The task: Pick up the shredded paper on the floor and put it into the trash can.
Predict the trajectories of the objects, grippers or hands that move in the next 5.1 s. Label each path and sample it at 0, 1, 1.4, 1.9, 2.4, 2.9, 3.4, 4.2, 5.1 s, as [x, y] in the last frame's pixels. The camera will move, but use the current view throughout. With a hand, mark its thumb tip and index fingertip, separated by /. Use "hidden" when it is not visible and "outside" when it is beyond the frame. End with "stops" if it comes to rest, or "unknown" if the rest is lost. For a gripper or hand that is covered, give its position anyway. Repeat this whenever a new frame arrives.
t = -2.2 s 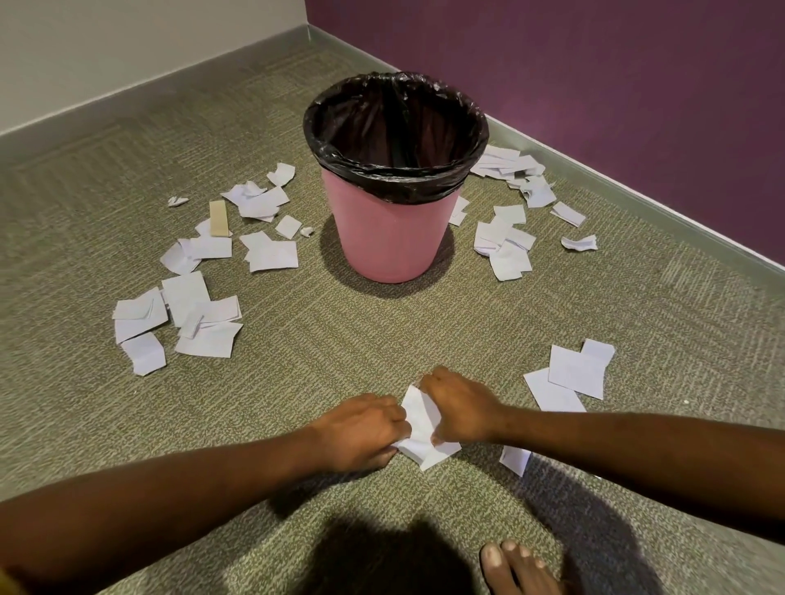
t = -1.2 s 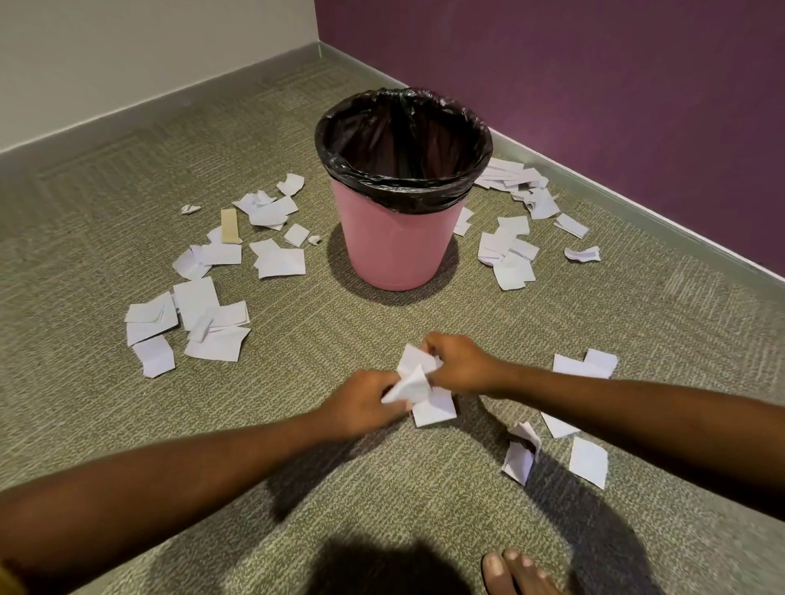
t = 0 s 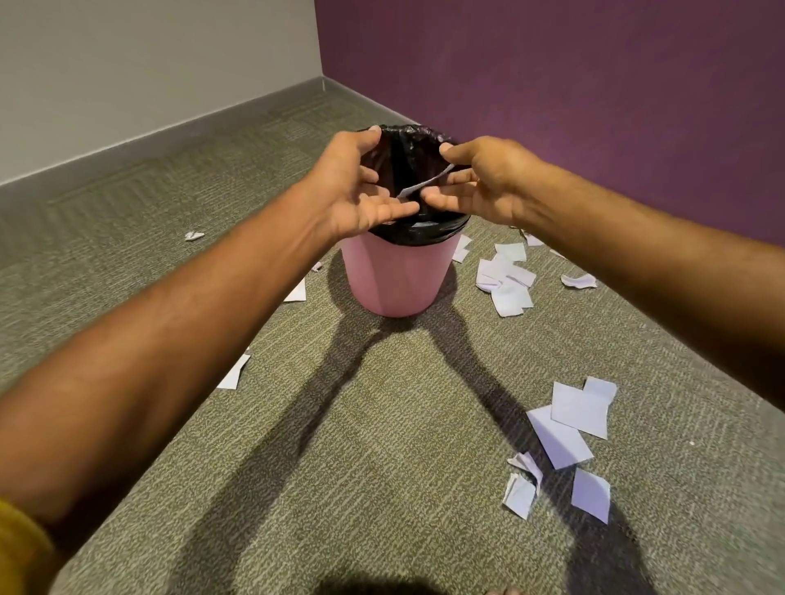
crumpled white paper scrap: [522, 486] [537, 450] [533, 471] [533, 408] [534, 338] [500, 136] hidden hidden hidden
small square paper scrap: [591, 494] [591, 494] [588, 490] [592, 490] [568, 360] [518, 134] hidden hidden hidden
left hand: [391, 142]/[395, 186] [532, 487]/[537, 445] [527, 509]/[534, 478] [540, 474]/[532, 467] [514, 351]/[516, 358] [475, 147]/[479, 138] [416, 142]/[423, 141] [574, 396]/[557, 382] [550, 442]/[539, 410]
right hand: [440, 159]/[438, 162] [575, 375]/[573, 371] [597, 509]/[604, 474] [592, 486]/[607, 474] [575, 355]/[576, 354] [531, 134]/[525, 126] [468, 145]/[460, 145] [584, 356]/[585, 347] [573, 419]/[587, 405]

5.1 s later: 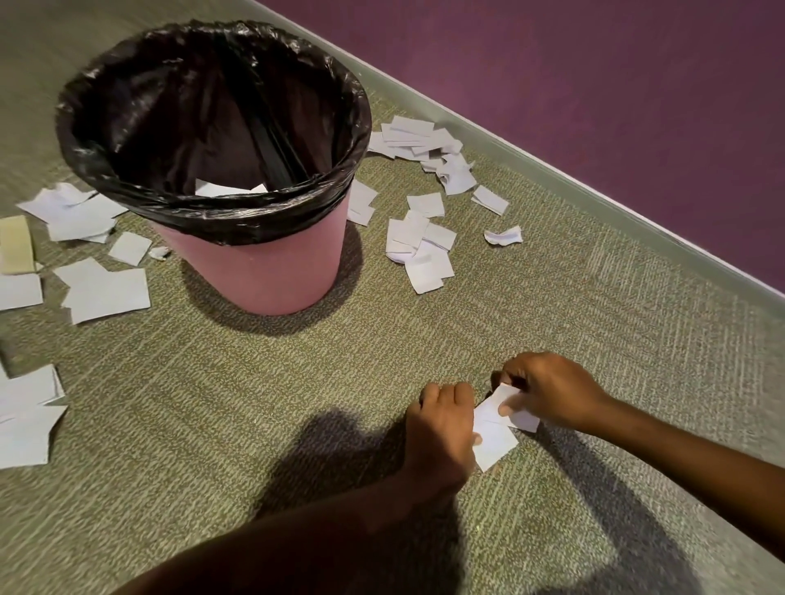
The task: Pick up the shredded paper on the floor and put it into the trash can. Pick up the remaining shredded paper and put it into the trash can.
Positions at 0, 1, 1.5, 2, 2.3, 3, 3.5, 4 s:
rectangular white paper piece: [492, 442] [445, 351] [192, 73] hidden hidden hidden hidden hidden
overlapping white paper pieces: [513, 407] [520, 395] [435, 85] hidden hidden hidden hidden hidden
folded white paper scraps: [29, 390] [29, 390] [29, 390] [29, 390] [29, 390] [29, 390] [29, 390] outside
left hand: [478, 445]/[464, 411] [422, 338]/[418, 323] [151, 55]/[138, 15] [132, 60]/[87, 38] outside outside outside outside
right hand: [502, 413]/[517, 396] [515, 399]/[539, 384] [417, 83]/[428, 50] [201, 49]/[213, 30] outside outside outside outside

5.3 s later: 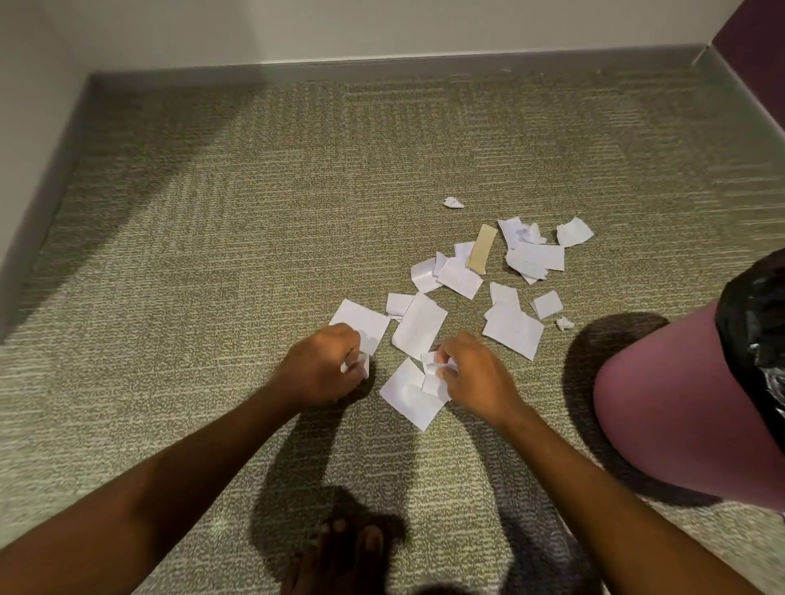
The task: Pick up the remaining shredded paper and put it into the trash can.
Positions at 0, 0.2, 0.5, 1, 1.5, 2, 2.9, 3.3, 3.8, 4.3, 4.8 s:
creased white paper scrap: [357, 364] [359, 373] [349, 382] [353, 378] [345, 395] [337, 395] [321, 393] [393, 361] [500, 320] outside hidden
folded white paper scraps: [437, 375] [440, 379] [447, 385] [448, 391] [454, 405] [439, 415] [403, 427] [413, 378] [547, 270] outside hidden
left hand: [360, 362]/[346, 361] [361, 371]/[350, 372] [353, 395]/[344, 384] [356, 388]/[341, 388] [360, 421]/[345, 388] [352, 381]/[345, 374] [322, 356]/[322, 388] [380, 318]/[412, 349] [524, 253]/[537, 267] outside outside
right hand: [442, 368]/[443, 365] [448, 376]/[452, 374] [449, 387]/[453, 384] [444, 398]/[457, 371] [449, 410]/[453, 390] [433, 413]/[438, 395] [404, 429]/[407, 403] [407, 372]/[412, 355] [530, 290]/[530, 265] outside outside

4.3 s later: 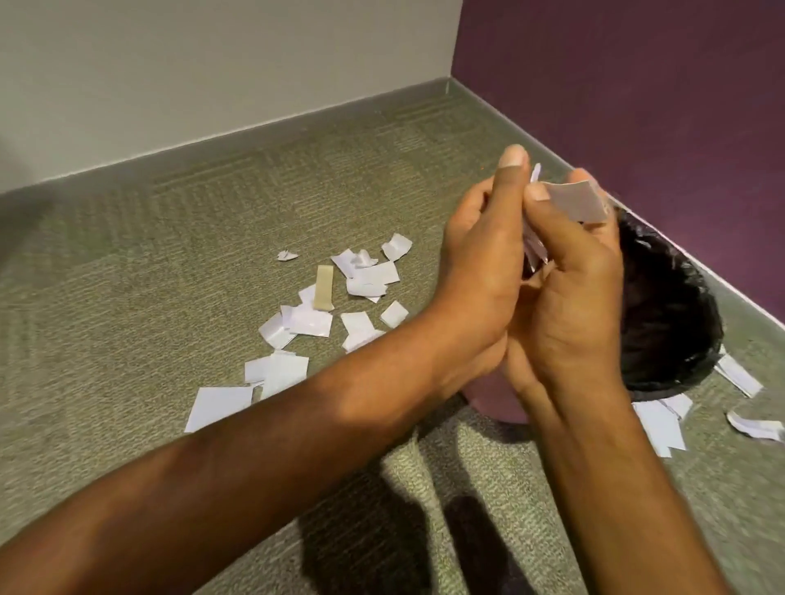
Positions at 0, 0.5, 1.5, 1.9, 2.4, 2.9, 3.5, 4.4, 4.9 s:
wide white paper piece: hidden hidden [306, 442] [288, 440] [249, 401] [292, 371] [264, 370] [433, 198] hidden
long white paper piece: [285, 373] [285, 373] [285, 373] [285, 373] [285, 373] [299, 372] [276, 365] [428, 194] hidden
rectangular white paper piece: [363, 340] [363, 340] [363, 340] [363, 340] [355, 353] [369, 380] [335, 359] [449, 218] hidden
left hand: [528, 161]/[549, 198] [498, 167]/[530, 219] [336, 458]/[303, 431] [295, 456]/[292, 421] [258, 411]/[247, 379] [309, 386]/[278, 365] [277, 378]/[274, 364] [397, 189]/[432, 215] unknown
right hand: [525, 197]/[552, 182] [584, 255]/[616, 224] [352, 395]/[350, 385] [347, 407]/[348, 392] [351, 371]/[375, 334] [371, 389]/[375, 379] [347, 375]/[351, 360] [429, 222]/[465, 199] unknown

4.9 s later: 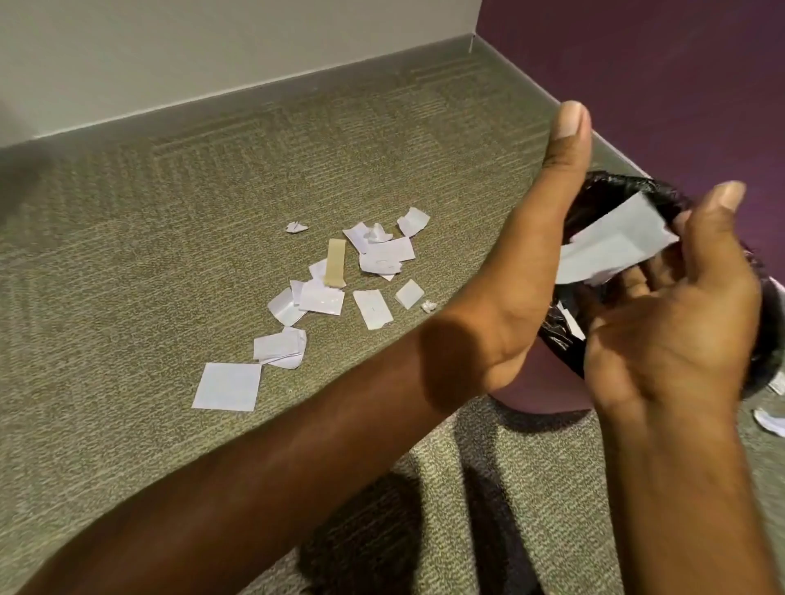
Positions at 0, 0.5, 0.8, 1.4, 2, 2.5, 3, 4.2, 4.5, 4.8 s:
square white paper piece: [227, 386] [227, 386] [227, 386] [238, 380] [229, 379] [242, 318] [278, 295] [646, 176] [611, 234] hidden
small folded paper scraps: [281, 347] [281, 347] [281, 347] [281, 347] [257, 353] [278, 362] [306, 379] [706, 223] [644, 281] hidden
curled white paper scrap: [286, 307] [286, 307] [286, 307] [286, 307] [286, 307] [286, 307] [292, 310] [626, 216] hidden hidden

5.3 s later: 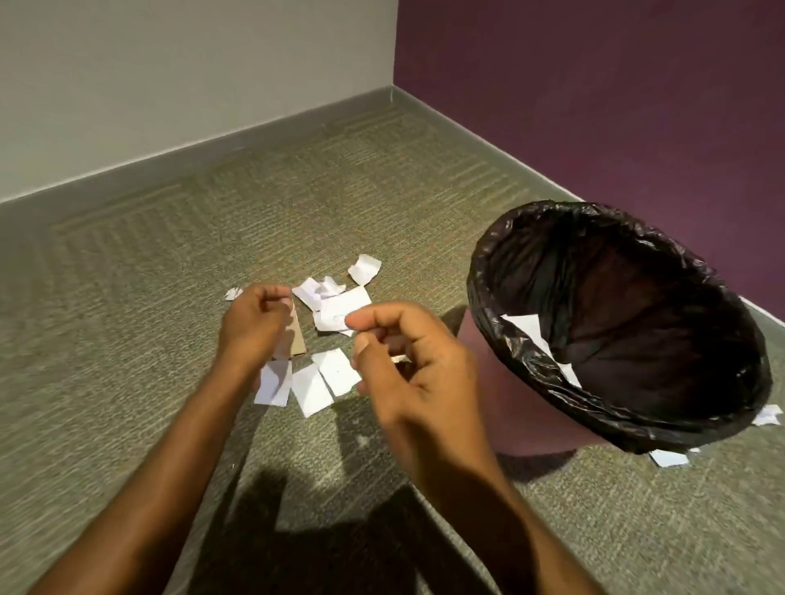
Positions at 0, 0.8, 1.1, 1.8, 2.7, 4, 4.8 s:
tiny crumpled paper bit: [233, 293] [237, 318] [244, 338] hidden hidden hidden hidden
flat white paper scrap: [310, 390] [308, 389] [303, 388] [385, 368] [368, 370] hidden hidden
small white paper scrap: [273, 383] [273, 383] [273, 383] [290, 411] [345, 373] hidden hidden
left hand: [285, 304]/[292, 292] [220, 329]/[238, 320] [236, 343]/[254, 333] [319, 407]/[286, 392] [355, 371]/[341, 364] unknown
right hand: [365, 339]/[348, 327] [311, 395]/[315, 357] [311, 404]/[300, 365] [382, 372]/[386, 371] [390, 381]/[367, 365] unknown

